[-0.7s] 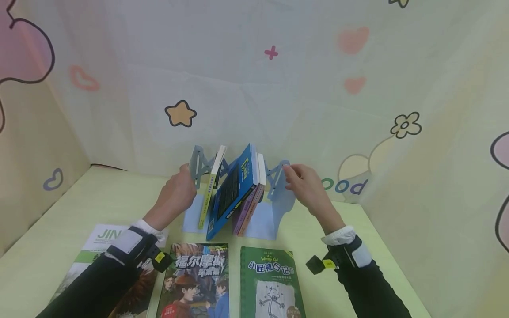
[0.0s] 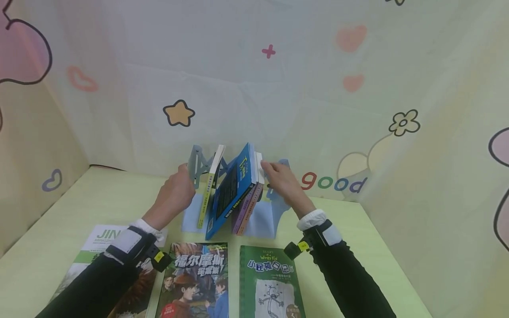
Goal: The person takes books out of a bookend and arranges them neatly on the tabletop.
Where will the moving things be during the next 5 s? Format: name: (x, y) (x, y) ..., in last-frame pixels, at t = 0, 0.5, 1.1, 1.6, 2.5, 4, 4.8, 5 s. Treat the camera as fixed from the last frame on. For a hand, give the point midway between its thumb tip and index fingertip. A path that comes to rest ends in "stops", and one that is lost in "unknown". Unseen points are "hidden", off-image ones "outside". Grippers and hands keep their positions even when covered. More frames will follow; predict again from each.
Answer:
peach-orange paperback book: (252, 201) (252, 201) (254, 200) (258, 202) (265, 211) (279, 231) (294, 238) (295, 241)
right hand: (264, 164) (258, 165) (261, 169) (267, 181) (274, 211) (287, 230) (306, 237) (309, 240)

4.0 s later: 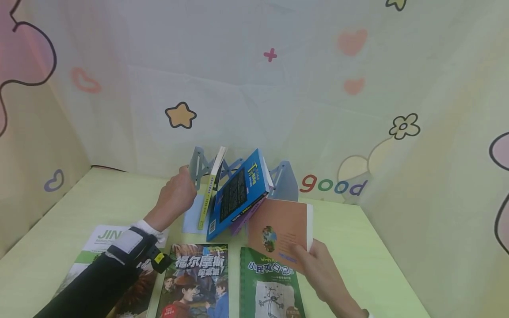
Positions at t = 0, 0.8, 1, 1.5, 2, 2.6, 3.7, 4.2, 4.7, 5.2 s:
peach-orange paperback book: (279, 233) (295, 240) (296, 243) (289, 253) (275, 261) (253, 269) (239, 266) (238, 263) (235, 240) (221, 234)
left hand: (198, 175) (199, 174) (199, 174) (201, 171) (207, 188) (248, 258) (236, 270) (228, 261) (226, 244) (216, 226)
right hand: (288, 232) (307, 239) (309, 242) (305, 247) (294, 252) (278, 255) (269, 245) (270, 237) (276, 239) (296, 224)

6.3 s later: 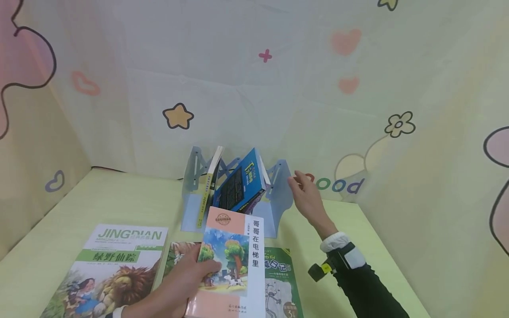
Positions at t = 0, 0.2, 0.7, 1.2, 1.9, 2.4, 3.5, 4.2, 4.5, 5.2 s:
peach-orange paperback book: (229, 265) (233, 266) (246, 277) (263, 281) (269, 285) stops
left hand: (225, 246) (225, 245) (242, 257) (254, 264) (255, 280) (250, 271) (246, 257) (205, 181) (206, 161) (224, 167)
right hand: (294, 174) (291, 173) (288, 183) stops

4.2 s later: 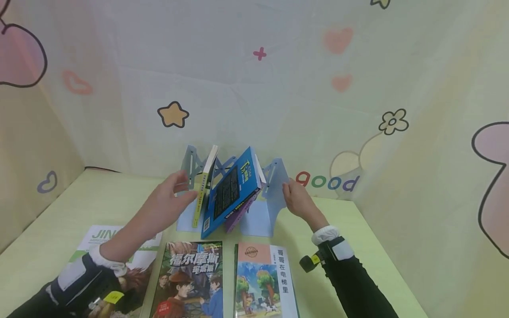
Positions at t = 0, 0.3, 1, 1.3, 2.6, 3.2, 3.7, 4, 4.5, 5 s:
yellow and white paperback book: (204, 185) (204, 185) (205, 185) (204, 184) (203, 184) (197, 189) (187, 199) (181, 202) (161, 206) (186, 239)
left hand: (200, 181) (202, 161) (219, 166) (217, 165) (209, 169) (201, 185) (189, 196) (179, 196) (151, 196) (173, 212)
right hand: (283, 183) (283, 182) (283, 184) (284, 183) (283, 183) (283, 183) (284, 184) (281, 184) (295, 190) (268, 223)

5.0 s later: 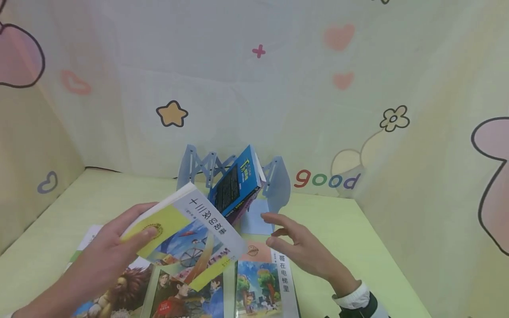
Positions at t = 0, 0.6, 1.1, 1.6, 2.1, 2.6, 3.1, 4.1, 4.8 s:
yellow and white paperback book: (186, 238) (219, 264) (228, 271) (228, 274) (242, 270) (282, 261) (322, 245) (344, 243) (305, 258)
left hand: (173, 212) (204, 223) (215, 227) (216, 231) (212, 222) (187, 196) (182, 170) (195, 168) (197, 167)
right hand: (267, 222) (240, 242) (238, 248) (235, 253) (251, 249) (289, 239) (331, 228) (354, 224) (314, 236)

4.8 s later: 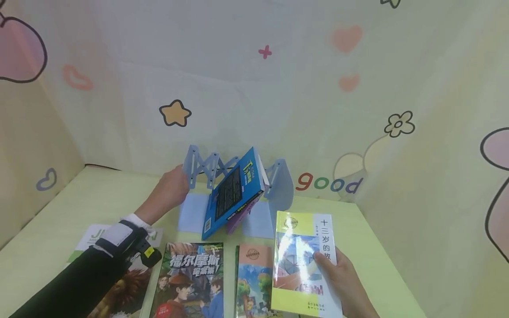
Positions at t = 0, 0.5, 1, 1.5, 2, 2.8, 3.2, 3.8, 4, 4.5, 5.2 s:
yellow and white paperback book: (306, 263) (286, 277) (275, 280) (275, 284) (272, 284) stops
right hand: (316, 241) (296, 252) (286, 256) (285, 259) (287, 260) (287, 269) (282, 270) (288, 264) (289, 264) (295, 245) (304, 207)

